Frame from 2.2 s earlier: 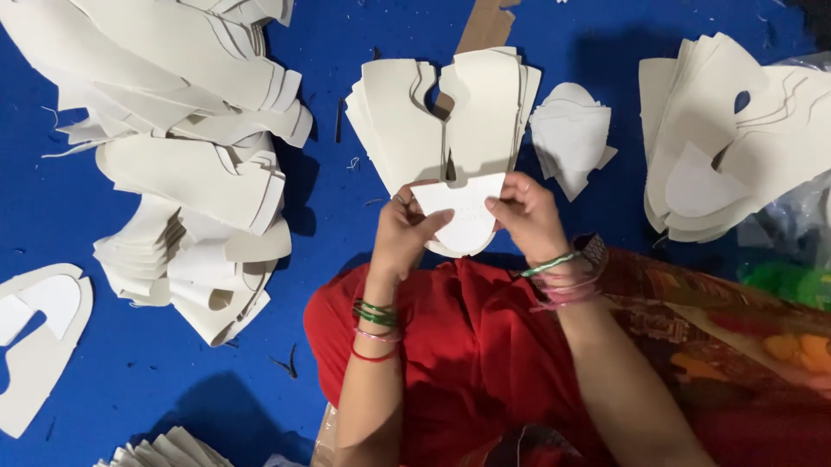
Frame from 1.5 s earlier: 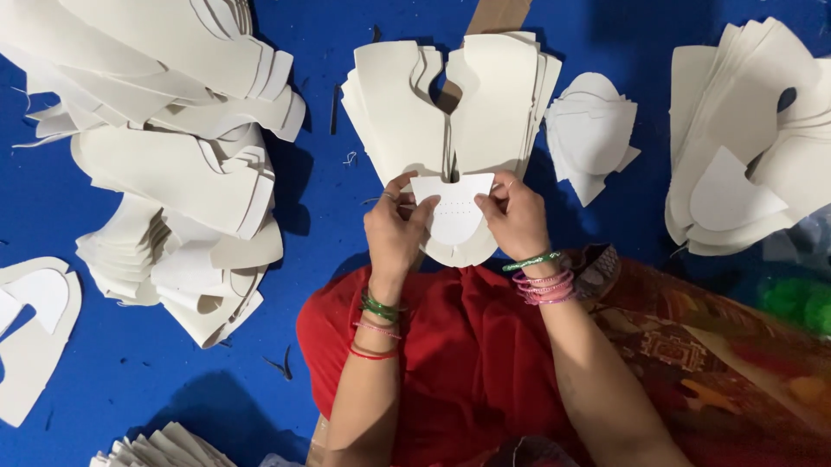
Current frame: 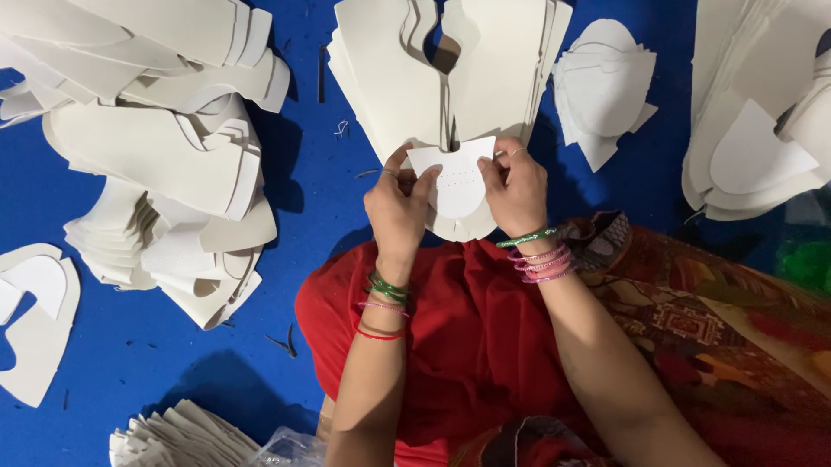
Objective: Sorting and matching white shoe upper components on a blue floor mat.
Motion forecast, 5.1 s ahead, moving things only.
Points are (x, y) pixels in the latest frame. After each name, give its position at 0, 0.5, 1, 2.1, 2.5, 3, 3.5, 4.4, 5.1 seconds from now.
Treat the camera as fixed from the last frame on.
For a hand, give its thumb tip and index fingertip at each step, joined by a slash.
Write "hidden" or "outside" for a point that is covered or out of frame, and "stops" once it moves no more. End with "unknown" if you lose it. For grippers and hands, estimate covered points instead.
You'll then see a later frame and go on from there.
white toe cap piece: (454, 178) (453, 177) (453, 178) (451, 188) (457, 179) (453, 193) (506, 266) (830, 157) hidden
stack of cream shoe uppers: (447, 97) (447, 97) (447, 97) (447, 97) (447, 97) (442, 114) (476, 150) outside outside
left hand: (435, 172)/(408, 145) (434, 170)/(403, 144) (436, 171)/(401, 138) (435, 174)/(425, 149) (442, 171)/(426, 144) (414, 166)/(360, 157) (402, 182)/(387, 152) (740, 107)/(665, 107) (247, 113)/(177, 126)
right hand: (481, 160)/(492, 148) (480, 163)/(490, 152) (479, 165)/(497, 140) (478, 160)/(488, 153) (479, 148)/(528, 117) (479, 140)/(483, 139) (468, 175)/(481, 132) outside unknown

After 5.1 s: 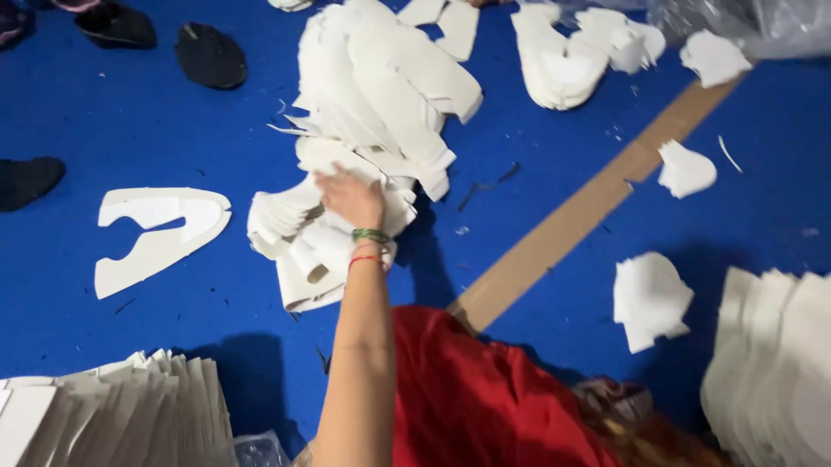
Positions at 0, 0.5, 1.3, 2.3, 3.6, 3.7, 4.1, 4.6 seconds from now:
cream U-shaped shoe upper: (357, 171) (341, 219) outside (530, 299) (528, 288) stops
white toe cap piece: hidden hidden hidden (637, 307) (490, 281) (502, 307) (503, 334) (507, 337)
left hand: (382, 183)/(340, 165) (343, 262)/(306, 255) (500, 392)/(503, 365) (509, 318)/(505, 279) (481, 285)/(480, 274) (494, 308)/(495, 299) (495, 329)/(489, 315) (496, 327)/(489, 307)

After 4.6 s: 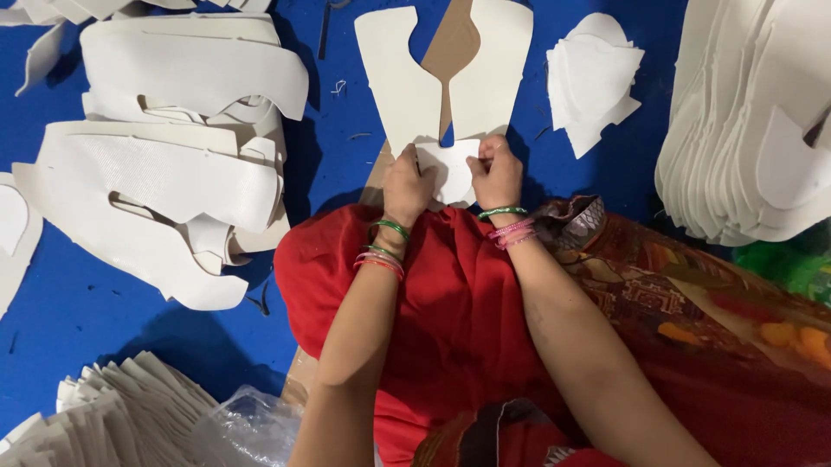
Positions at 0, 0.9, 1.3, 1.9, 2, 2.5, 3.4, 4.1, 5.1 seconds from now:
white toe cap piece: (448, 170) (446, 159) (449, 156) (447, 155) (447, 154) (449, 153) (444, 155) (434, 155) (446, 151)
left hand: (431, 166)/(415, 147) (430, 155)/(408, 133) (430, 154)/(409, 131) (432, 152)/(414, 138) (433, 151)/(414, 138) (434, 151)/(412, 130) (429, 154)/(408, 131) (432, 156)/(408, 134) (417, 147)/(418, 123)
right hand: (468, 159)/(481, 150) (467, 144)/(480, 135) (468, 143)/(480, 134) (468, 141)/(481, 132) (469, 140)/(481, 132) (469, 139)/(480, 130) (462, 140)/(477, 120) (449, 162)/(447, 142) (455, 185)/(449, 132)

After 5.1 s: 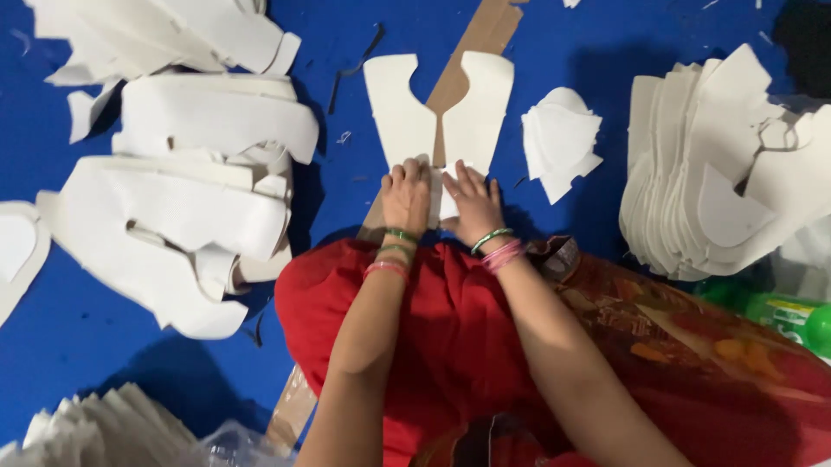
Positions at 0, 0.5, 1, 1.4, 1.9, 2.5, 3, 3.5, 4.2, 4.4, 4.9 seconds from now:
cream U-shaped shoe upper: (439, 143) (439, 136) (447, 134) (458, 138) (448, 164) hidden hidden hidden hidden hidden hidden
white toe cap piece: (441, 193) (443, 180) (454, 172) (462, 171) (453, 204) hidden hidden hidden hidden hidden hidden
cream U-shaped shoe upper: (156, 233) (156, 233) (167, 248) (184, 221) (288, 114) (441, 154) stops
white toe cap piece: hidden hidden hidden hidden hidden hidden hidden (564, 136) (434, 198) (437, 204) (441, 203)
left hand: (416, 188)/(419, 168) (385, 175)/(389, 154) (137, 253)/(105, 294) (130, 239)/(108, 246) (329, 158)/(340, 144) (392, 166)/(397, 151) (405, 173)/(399, 145) (410, 167)/(402, 145) (426, 197)/(415, 189) (426, 204)/(411, 196) (424, 205)/(406, 177)
right hand: (447, 225)/(445, 178) (448, 204)/(447, 174) (439, 239)/(436, 182) (465, 204)/(466, 181) (494, 167)/(478, 161) (462, 204)/(463, 186) (489, 177)/(506, 169) (554, 146)/(562, 141) (455, 199)/(461, 190) (457, 203)/(464, 197) (462, 199)/(469, 190)

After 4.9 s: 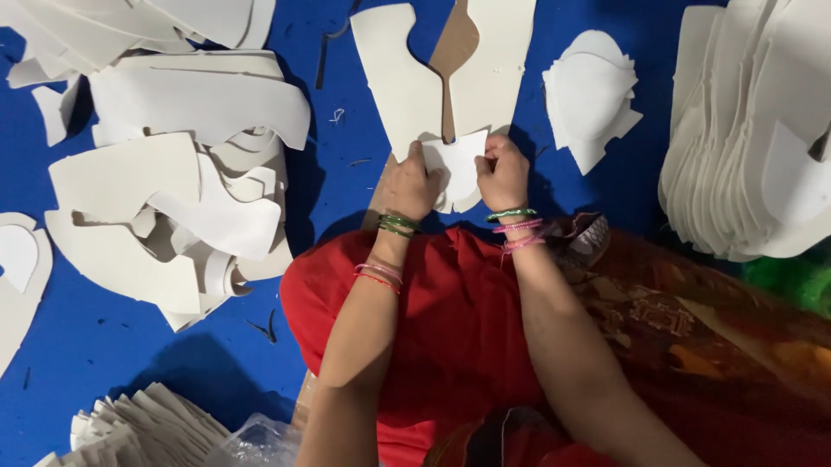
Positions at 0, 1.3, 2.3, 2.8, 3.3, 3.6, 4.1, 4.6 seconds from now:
white toe cap piece: (454, 165) (455, 166) (458, 171) (451, 176) (448, 180) (448, 177) (451, 177) (457, 176)
left hand: (436, 170)/(414, 140) (434, 170)/(411, 138) (434, 182)/(431, 148) (435, 174)/(422, 140) (429, 159)/(424, 149) (431, 153)/(426, 145) (441, 174)/(436, 157) (448, 202)/(448, 191)
right hand: (478, 157)/(485, 147) (474, 159)/(484, 152) (474, 160)/(482, 152) (464, 184)/(466, 157) (460, 193)/(459, 161) (460, 191)/(460, 161) (464, 186)/(477, 143) (475, 187)/(486, 141)

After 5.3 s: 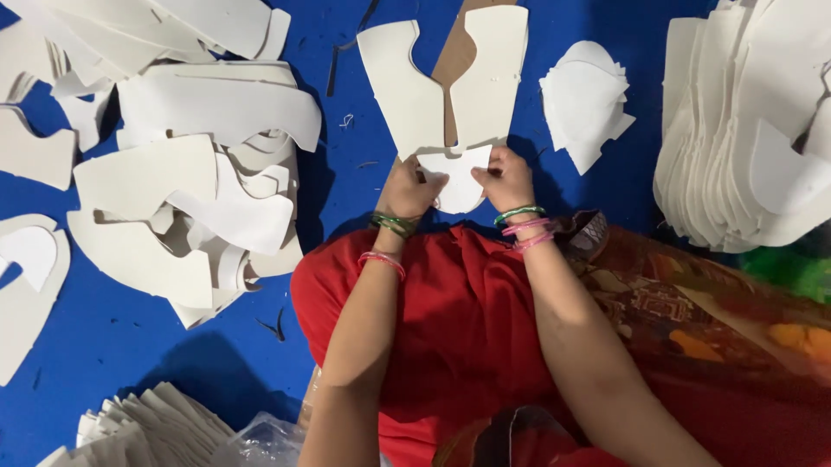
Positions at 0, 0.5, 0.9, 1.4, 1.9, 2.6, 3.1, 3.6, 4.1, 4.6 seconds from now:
white toe cap piece: (456, 178) (454, 173) (452, 173) (452, 172) (451, 173) (454, 180) (455, 178) (450, 177) (454, 172) (390, 145)
left hand: (445, 177)/(435, 165) (445, 171)/(424, 156) (441, 170)/(422, 151) (441, 168)/(421, 153) (438, 166)/(419, 152) (440, 168)/(428, 151) (438, 170)/(419, 143) (436, 199)/(442, 170) (432, 194)/(444, 163) (395, 152)/(398, 142)
right hand: (472, 169)/(476, 159) (470, 166)/(478, 151) (468, 165)/(480, 149) (468, 163)/(478, 147) (468, 165)/(479, 150) (467, 170)/(478, 156) (467, 169)/(483, 145) (468, 162)/(479, 148) (468, 168)/(472, 159) (466, 194)/(454, 166)

